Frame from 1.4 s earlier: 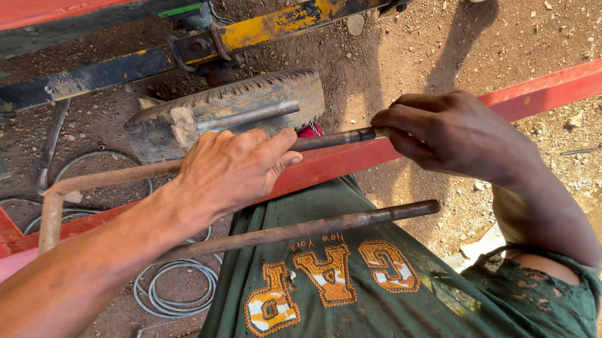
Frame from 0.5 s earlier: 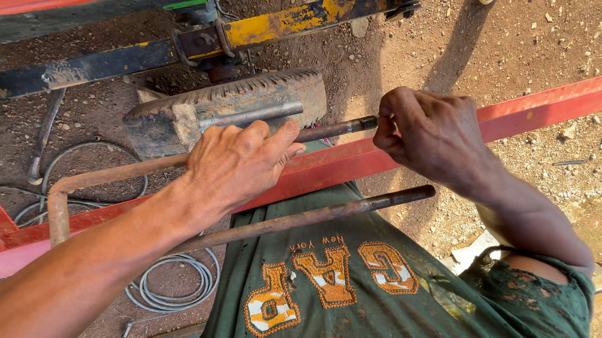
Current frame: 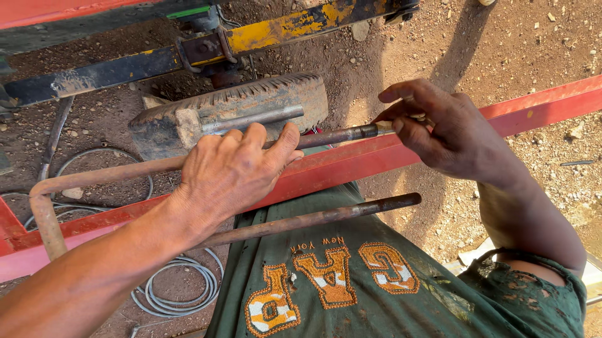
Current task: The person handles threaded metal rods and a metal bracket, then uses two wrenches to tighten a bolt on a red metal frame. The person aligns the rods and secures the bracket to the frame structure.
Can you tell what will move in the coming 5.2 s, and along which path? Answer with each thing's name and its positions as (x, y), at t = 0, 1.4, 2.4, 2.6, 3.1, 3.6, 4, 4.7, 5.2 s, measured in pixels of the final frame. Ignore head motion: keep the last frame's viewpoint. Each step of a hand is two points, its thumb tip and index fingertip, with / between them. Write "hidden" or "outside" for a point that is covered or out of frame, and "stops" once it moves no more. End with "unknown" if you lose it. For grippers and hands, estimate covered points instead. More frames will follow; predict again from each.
rusty threaded U-bolt: (249, 232) (270, 245) (272, 227) (272, 225) (268, 226) (265, 230) (264, 232) (261, 234) (255, 234)
strip of tan tape: (384, 129) (396, 136) (365, 99) (364, 95) (356, 94) (353, 97) (358, 95) (368, 91) (354, 93)
left hand: (296, 157)/(288, 125) (302, 172)/(295, 143) (284, 154)/(283, 143) (283, 153)/(284, 139) (280, 148)/(275, 137) (283, 150)/(268, 145) (285, 151)/(266, 142) (284, 155)/(269, 136) (283, 155)/(269, 133)
right hand: (400, 121)/(392, 105) (404, 112)/(396, 120) (370, 107)/(364, 96) (375, 105)/(373, 104) (386, 98)/(382, 97) (354, 101)/(360, 94) (360, 84)/(369, 87) (376, 86)/(372, 67) (358, 90)/(364, 94)

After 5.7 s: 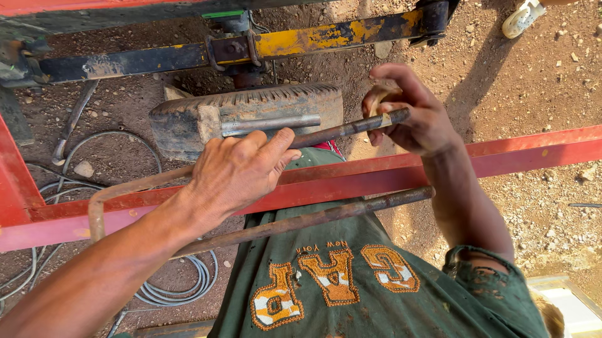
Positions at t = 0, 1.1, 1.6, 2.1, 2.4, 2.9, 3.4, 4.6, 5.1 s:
rusty threaded U-bolt: (262, 231) (264, 221) (263, 222) (255, 221) (256, 222) (258, 224) (261, 224) (324, 123) (272, 43)
strip of tan tape: (378, 101) (386, 100) (373, 115) (380, 115) (381, 126) (384, 134) (406, 154) (479, 32) hidden
left hand: (296, 158)/(284, 139) (289, 149)/(273, 135) (291, 152)/(278, 137) (296, 155)/(288, 132) (296, 159)/(291, 133) (300, 164)/(295, 140) (303, 168)/(297, 145) (330, 53)/(317, 40) outside
right hand: (392, 107)/(378, 92) (407, 115)/(396, 103) (372, 105)/(365, 81) (382, 112)/(382, 96) (385, 119)/(373, 115) (391, 133)/(386, 123) (405, 142)/(392, 145) (464, 37)/(451, 41) (354, 0)/outside

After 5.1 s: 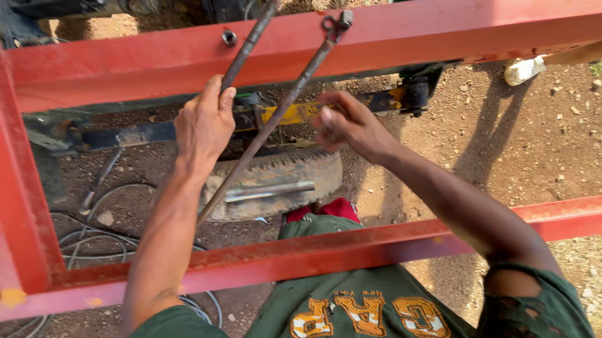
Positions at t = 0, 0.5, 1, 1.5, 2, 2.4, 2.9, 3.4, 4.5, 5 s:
rusty threaded U-bolt: (256, 146) (221, 113) (221, 96) (219, 94) (216, 98) (223, 108) (247, 119) (250, 115) (403, 151) (384, 145)
long double-ended ring wrench: hidden hidden hidden hidden hidden hidden hidden hidden (562, 15) (577, 18)
left hand: (232, 90)/(221, 75) (236, 47)/(228, 31) (228, 34)/(225, 18) (226, 27)/(228, 18) (225, 27)/(228, 18) (224, 37)/(225, 24) (219, 52)/(213, 31) (208, 75)/(202, 57) (373, 115)/(366, 91) (352, 111)/(343, 90)
right hand: (327, 113)/(322, 103) (306, 62)/(307, 63) (297, 59)/(292, 64) (297, 60)/(293, 67) (296, 60)/(293, 68) (299, 55)/(297, 68) (292, 41)/(294, 55) (263, 40)/(265, 46) (525, 36)/(519, 43) (520, 42)/(525, 41)

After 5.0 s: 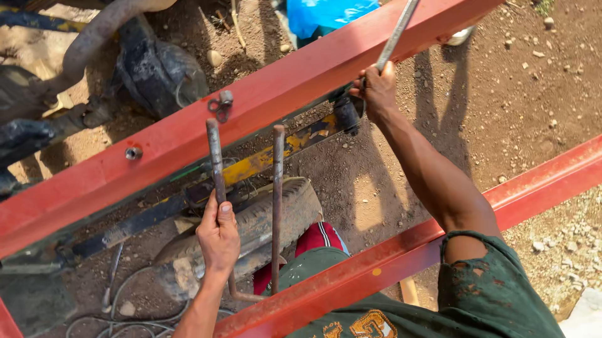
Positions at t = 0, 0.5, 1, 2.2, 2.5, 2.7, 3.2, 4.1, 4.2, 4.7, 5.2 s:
rusty threaded U-bolt: (277, 214) (255, 210) (196, 202) (143, 190) (164, 172) (189, 158) (195, 150) outside outside outside hidden
long double-ended ring wrench: (397, 34) (371, 61) (302, 147) (256, 177) (254, 178) (257, 176) (255, 185) (178, 281) outside outside outside
left hand: (227, 203)/(218, 185) (218, 203)/(216, 187) (165, 193)/(181, 196) (134, 191)/(146, 182) (149, 181)/(158, 177) (172, 172)/(180, 170) (179, 165)/(185, 163) outside/(125, 329) outside outside outside
right hand: (367, 69)/(371, 66) (352, 119)/(360, 116) (326, 222)/(320, 220) (289, 239)/(287, 238) (290, 239)/(288, 238) (293, 238)/(291, 237) (297, 240)/(296, 240) (242, 274)/(240, 276) (235, 295)/(234, 298) outside outside

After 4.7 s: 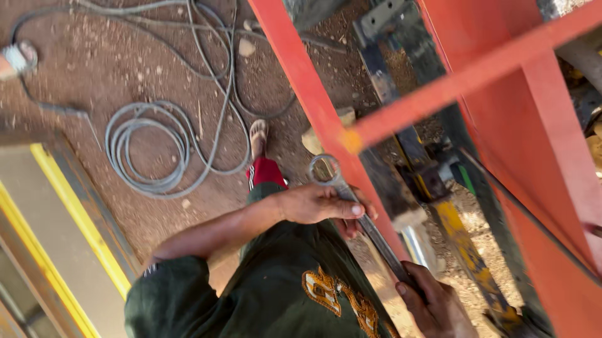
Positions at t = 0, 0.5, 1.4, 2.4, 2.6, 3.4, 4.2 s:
long double-ended ring wrench: (372, 233) (307, 82) outside outside outside outside outside
left hand: (357, 211)/(369, 221) (295, 60)/(308, 75) outside outside outside outside outside/(435, 2)
right hand: (401, 286)/(403, 267) (323, 109)/(323, 116) outside outside outside outside outside

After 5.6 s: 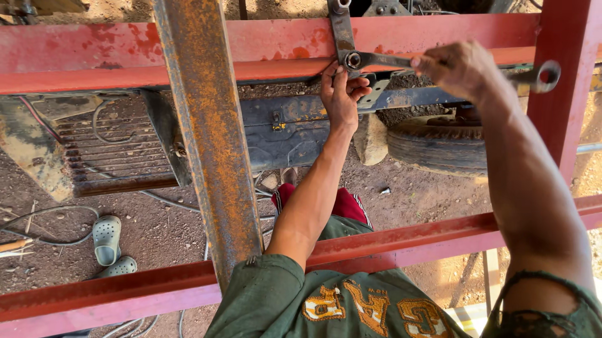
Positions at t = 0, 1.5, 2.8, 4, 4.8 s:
long double-ended ring wrench: (437, 66) (365, 135) (392, 121) (397, 120) (331, 144)
flat dark metal bracket plate: (342, 33) (355, 38) (348, 52) stops
steel hex nut: (353, 60) (345, 65) (344, 77) (345, 67) (344, 67)
left hand: (341, 69)/(342, 62) (329, 65)/(329, 70) outside/(347, 14) outside/(338, 6) outside
right hand: (415, 60)/(421, 73) (362, 132)/(356, 138) (390, 120)/(389, 136) (387, 114)/(394, 127) (334, 135)/(327, 140)

